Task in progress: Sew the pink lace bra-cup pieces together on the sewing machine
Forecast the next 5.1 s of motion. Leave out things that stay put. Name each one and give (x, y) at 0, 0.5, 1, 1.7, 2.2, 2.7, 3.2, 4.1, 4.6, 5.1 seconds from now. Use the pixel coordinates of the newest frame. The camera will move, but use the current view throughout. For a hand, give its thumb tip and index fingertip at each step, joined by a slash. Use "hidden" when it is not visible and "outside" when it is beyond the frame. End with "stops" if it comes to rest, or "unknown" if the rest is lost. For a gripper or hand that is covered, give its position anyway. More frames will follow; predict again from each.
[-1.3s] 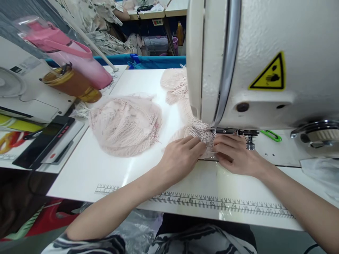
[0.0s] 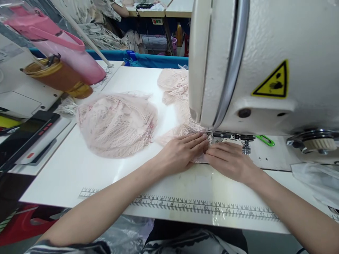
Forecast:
left hand: (199, 154)/(209, 143) (190, 151)/(205, 141) (197, 152)/(204, 139) (202, 153)/(205, 139) (205, 151)/(206, 137) (199, 150)/(204, 145) (195, 152)/(193, 152) (192, 151)/(203, 141) (197, 155)/(204, 141) (201, 157)/(204, 141)
right hand: (212, 156)/(205, 161) (208, 154)/(203, 158) (210, 152)/(203, 155) (214, 150)/(207, 151) (215, 145)/(214, 145) (213, 148)/(205, 151) (210, 149)/(205, 150) (211, 151)/(203, 156) unknown

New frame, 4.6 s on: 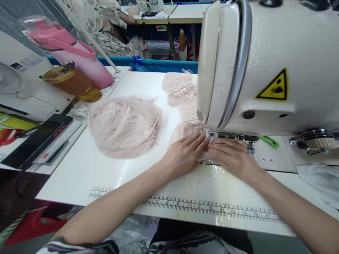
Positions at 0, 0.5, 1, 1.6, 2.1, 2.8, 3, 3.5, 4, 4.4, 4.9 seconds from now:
pink lace bra-cup piece: (191, 135) (192, 137) (193, 136) (193, 134) (192, 133) (195, 141) (194, 141) (194, 138) stops
left hand: (201, 155)/(208, 142) (205, 157)/(207, 142) (206, 155)/(210, 142) (205, 152)/(213, 144) (198, 149)/(209, 142) (202, 150)/(198, 155) (205, 160)/(209, 149) (204, 162)/(212, 144) (201, 159)/(211, 142) (202, 160)/(211, 141) (204, 159)/(212, 141)

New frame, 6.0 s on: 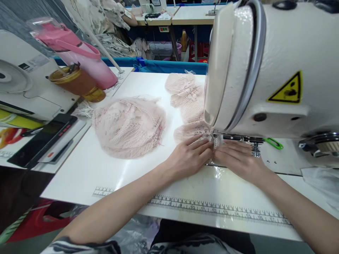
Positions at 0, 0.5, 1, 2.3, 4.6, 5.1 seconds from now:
pink lace bra-cup piece: (196, 136) (196, 134) (194, 133) (193, 132) stops
pink lace bra-cup piece: (129, 127) (129, 127) (129, 127) (129, 127) (130, 127) (10, 99)
left hand: (210, 156)/(212, 152) (207, 151)/(209, 148) (207, 150)/(210, 143) (209, 152)/(212, 141) (144, 131)/(148, 133) unknown
right hand: (222, 155)/(212, 156) (217, 155)/(210, 155) (221, 151)/(213, 153) (221, 147)/(216, 143) (224, 143)/(225, 142) (226, 144)/(224, 143)

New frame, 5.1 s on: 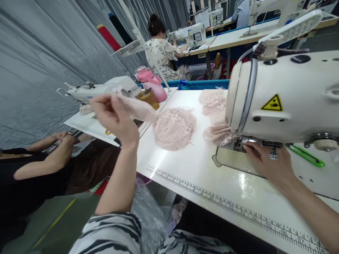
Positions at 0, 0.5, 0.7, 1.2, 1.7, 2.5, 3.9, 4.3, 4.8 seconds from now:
pink lace bra-cup piece: (135, 107) (225, 169) (229, 172) (224, 162) (223, 161) (224, 159) (218, 151) stops
left hand: (114, 94)/(120, 99) (227, 140)/(226, 144) (240, 163)/(243, 157) (236, 161)/(241, 147) (235, 159)/(240, 147) (237, 164)/(239, 159) (229, 162)/(231, 160) (228, 163)/(233, 160) (231, 164)/(234, 159)
right hand: (248, 148)/(246, 148) (254, 145)/(250, 148) (256, 147)/(248, 147) (246, 147)/(238, 146) (246, 146)/(238, 147) (255, 153)/(244, 155) unknown

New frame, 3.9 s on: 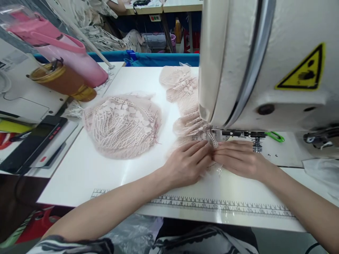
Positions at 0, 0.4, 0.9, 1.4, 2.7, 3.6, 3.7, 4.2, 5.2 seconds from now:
pink lace bra-cup piece: (195, 154) (195, 152) (196, 149) (196, 145) (193, 139) (194, 139) (195, 138) (194, 135) (192, 132)
left hand: (209, 161)/(211, 158) (208, 162)/(212, 157) (211, 163)/(213, 155) (210, 159)/(213, 155) (200, 152)/(207, 142) (208, 154)/(215, 141) (208, 153)/(215, 140) (206, 153)/(215, 144) (203, 151)/(212, 139)

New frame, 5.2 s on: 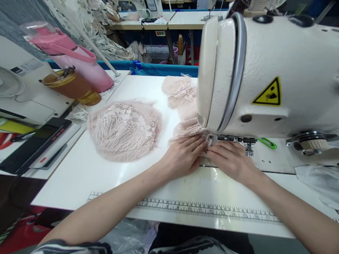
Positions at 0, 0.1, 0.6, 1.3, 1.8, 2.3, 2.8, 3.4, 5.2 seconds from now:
left hand: (200, 155)/(209, 144) (201, 156)/(209, 145) (205, 155)/(209, 144) (208, 158)/(212, 150) (202, 156)/(207, 150) (202, 154)/(207, 148) (203, 157)/(210, 147) (204, 157)/(212, 146) (205, 155)/(211, 145)
right hand: (213, 155)/(205, 155) (215, 154)/(206, 154) (218, 150)/(213, 153) (219, 147)/(215, 150) (218, 150)/(211, 151) (213, 153)/(206, 154) (213, 155)/(209, 153) (215, 154)/(209, 157) (219, 147)/(215, 149)

